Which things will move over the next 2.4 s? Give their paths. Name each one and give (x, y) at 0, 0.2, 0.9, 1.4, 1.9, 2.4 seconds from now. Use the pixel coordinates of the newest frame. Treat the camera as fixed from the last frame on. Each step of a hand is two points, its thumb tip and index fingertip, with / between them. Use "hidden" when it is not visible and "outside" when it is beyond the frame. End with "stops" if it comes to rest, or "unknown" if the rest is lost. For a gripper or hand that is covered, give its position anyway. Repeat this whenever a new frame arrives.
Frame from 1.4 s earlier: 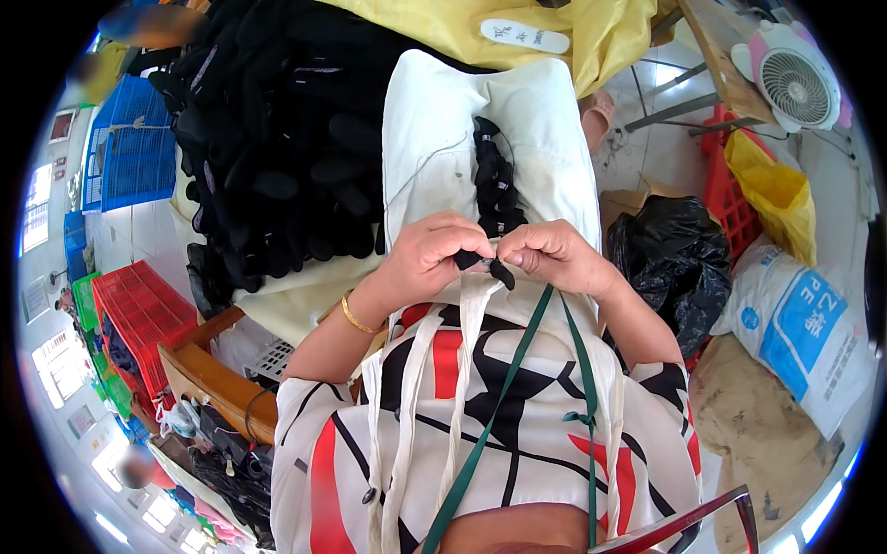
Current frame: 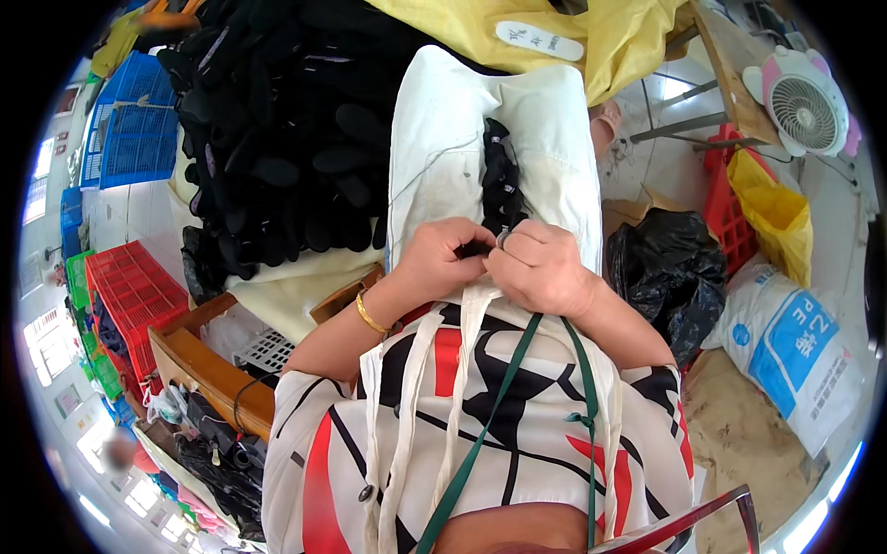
small black fabric bow: (475, 249) (471, 236) (473, 210) (539, 176) (554, 151) (545, 162)
black fabric shoe: hidden hidden hidden hidden (345, 65) (365, 107)
left hand: (487, 254)/(489, 239) (482, 243)/(482, 231) (490, 218)/(484, 210) (446, 180)/(451, 176) (366, 79)/(363, 76) (369, 118)/(355, 114)
right hand: (510, 269)/(501, 259) (529, 235)/(525, 236) (643, 203)/(647, 192) (552, 184)/(551, 185) (569, 156)/(564, 160) (560, 171)/(554, 174)

